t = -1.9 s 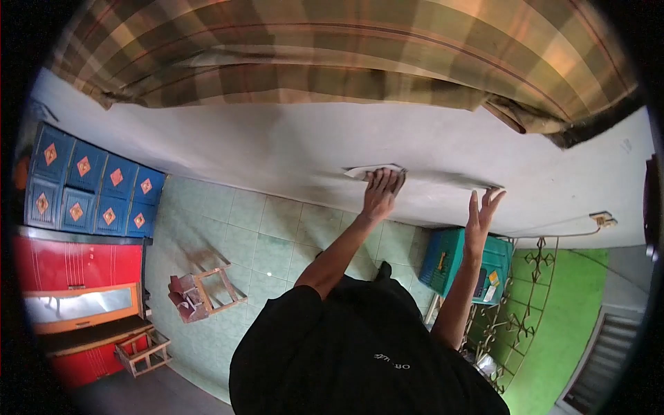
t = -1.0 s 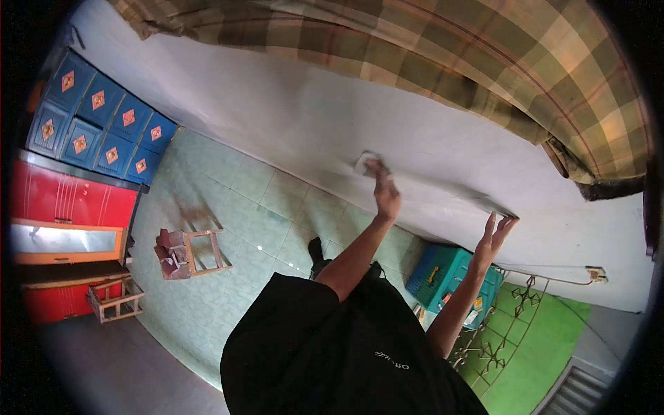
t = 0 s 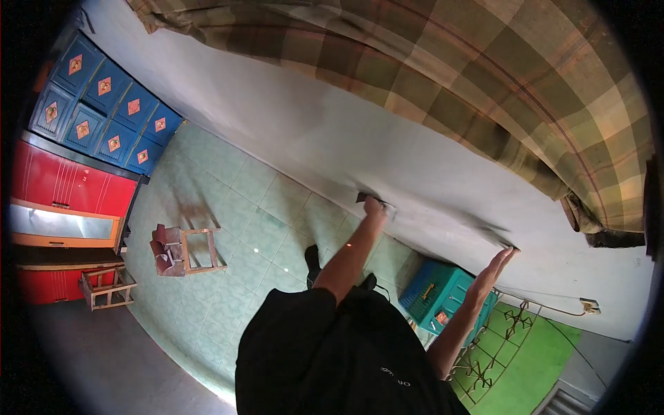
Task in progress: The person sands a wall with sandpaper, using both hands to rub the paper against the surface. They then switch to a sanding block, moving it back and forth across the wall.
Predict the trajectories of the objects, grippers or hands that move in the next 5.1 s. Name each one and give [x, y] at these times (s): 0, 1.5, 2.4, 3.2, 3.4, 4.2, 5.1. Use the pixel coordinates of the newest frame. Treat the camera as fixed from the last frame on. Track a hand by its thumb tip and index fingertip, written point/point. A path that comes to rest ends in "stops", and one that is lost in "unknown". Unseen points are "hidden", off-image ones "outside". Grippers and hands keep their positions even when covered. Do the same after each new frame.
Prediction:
folded brown sandpaper sheet: [373, 202] [369, 198] [371, 203] [394, 219] [404, 221] [402, 221] [433, 229]
left hand: [371, 187]/[376, 184] [359, 188]/[368, 187] [364, 190]/[369, 188] [389, 207]/[396, 204] [398, 214]/[404, 209] [395, 212]/[403, 209] [430, 221]/[427, 219]

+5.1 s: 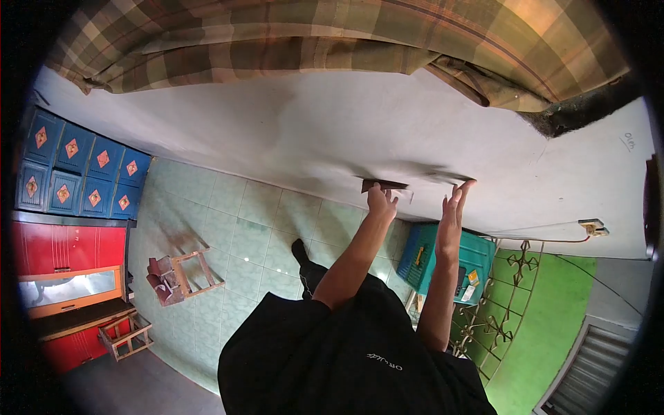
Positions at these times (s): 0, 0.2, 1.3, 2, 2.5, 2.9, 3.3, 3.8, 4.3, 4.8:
folded brown sandpaper sheet: [385, 187] [387, 184] [383, 187] [381, 185] [370, 189] [380, 187] [404, 183] [411, 179] [401, 183] [399, 177]
left hand: [377, 179]/[378, 179] [378, 178]/[380, 174] [374, 181]/[379, 177] [371, 178]/[375, 174] [366, 185]/[374, 180] [375, 179]/[378, 174] [400, 176]/[397, 176] [407, 168]/[408, 161] [399, 173]/[400, 168] [394, 170]/[396, 164]

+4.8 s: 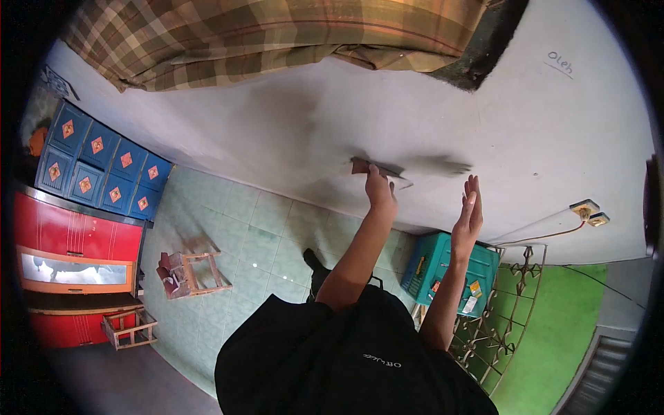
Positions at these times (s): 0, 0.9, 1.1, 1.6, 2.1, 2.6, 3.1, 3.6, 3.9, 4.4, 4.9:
folded brown sandpaper sheet: [378, 170] [353, 176] [359, 170] [346, 177] [343, 166] [335, 157] [316, 159] [306, 157] [295, 156] [277, 149] [276, 142]
left hand: [371, 163]/[376, 160] [345, 163]/[352, 161] [351, 162]/[357, 163] [339, 167]/[342, 165] [337, 160]/[342, 159] [327, 149]/[333, 148] [309, 151]/[313, 148] [298, 149]/[305, 150] [286, 148]/[292, 149] [267, 141]/[276, 142] [262, 135]/[272, 134]
right hand: [473, 194]/[476, 175] [458, 175]/[460, 160] [457, 177]/[459, 164] unknown

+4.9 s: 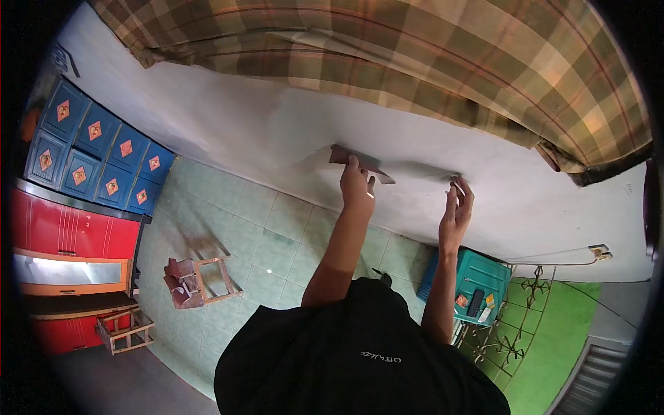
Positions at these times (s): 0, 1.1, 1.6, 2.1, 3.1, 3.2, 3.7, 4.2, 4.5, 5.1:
folded brown sandpaper sheet: [360, 164] [342, 179] [352, 194] [360, 199] [368, 198] [366, 200] [368, 193] stops
left hand: [347, 154]/[351, 152] [333, 170]/[336, 168] [345, 187]/[351, 183] [355, 191]/[359, 187] [362, 193]/[367, 187] [359, 192]/[364, 188] stops
right hand: [454, 188]/[458, 177] [438, 182]/[444, 172] [433, 193]/[443, 176] [431, 198]/[449, 180] stops

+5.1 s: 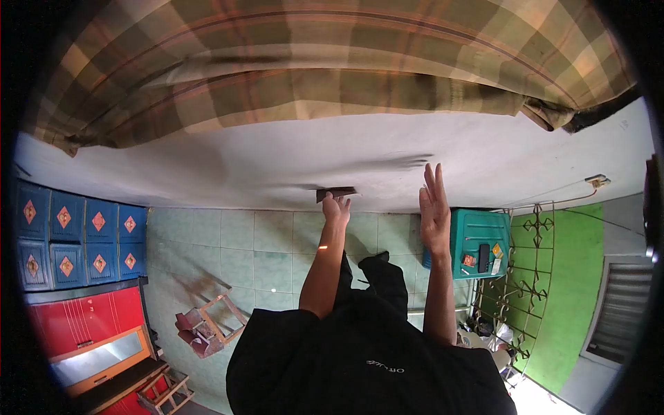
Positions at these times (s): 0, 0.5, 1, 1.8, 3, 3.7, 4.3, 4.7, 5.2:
folded brown sandpaper sheet: [335, 193] [346, 196] [359, 200] [364, 201] [367, 199] [411, 188] [415, 205] [415, 230] [396, 192]
left hand: [327, 189]/[332, 185] [339, 193]/[343, 188] [359, 191]/[358, 186] [359, 195]/[357, 189] [359, 190]/[359, 184] [397, 181]/[398, 172] [398, 194]/[402, 191] [369, 199]/[365, 190] [283, 155]/[286, 147]
right hand: [423, 190]/[438, 163] [469, 193]/[482, 174] [477, 190]/[488, 169] [473, 190]/[482, 168] [470, 193]/[481, 171] [473, 195]/[483, 176] [441, 197]/[420, 193] [417, 225]/[417, 221] [388, 187]/[399, 184]

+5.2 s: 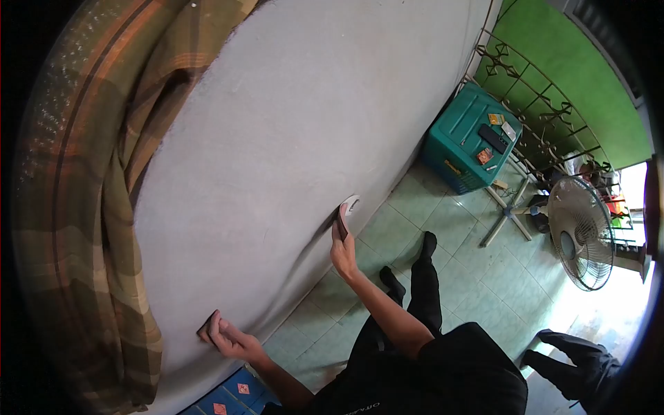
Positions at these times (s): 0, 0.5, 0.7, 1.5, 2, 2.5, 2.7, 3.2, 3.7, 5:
folded brown sandpaper sheet: [345, 214] [344, 215] [353, 202] [368, 183] [356, 197] [346, 204] [368, 178] [356, 184] [339, 202] [362, 166]
left hand: [219, 320]/[217, 310] [218, 324]/[218, 315] [220, 322]/[219, 314] [219, 323]/[218, 313] [227, 318]/[222, 307] [242, 311]/[237, 298] [242, 312]/[235, 297] [243, 311]/[236, 296] stops
right hand: [334, 220]/[341, 203] [334, 217]/[338, 203] [343, 202]/[343, 194] [358, 183]/[359, 174] [358, 184]/[358, 176] [338, 198]/[340, 185] [360, 175]/[357, 171] [342, 187]/[344, 173] [324, 210]/[332, 185] [347, 171]/[346, 164]

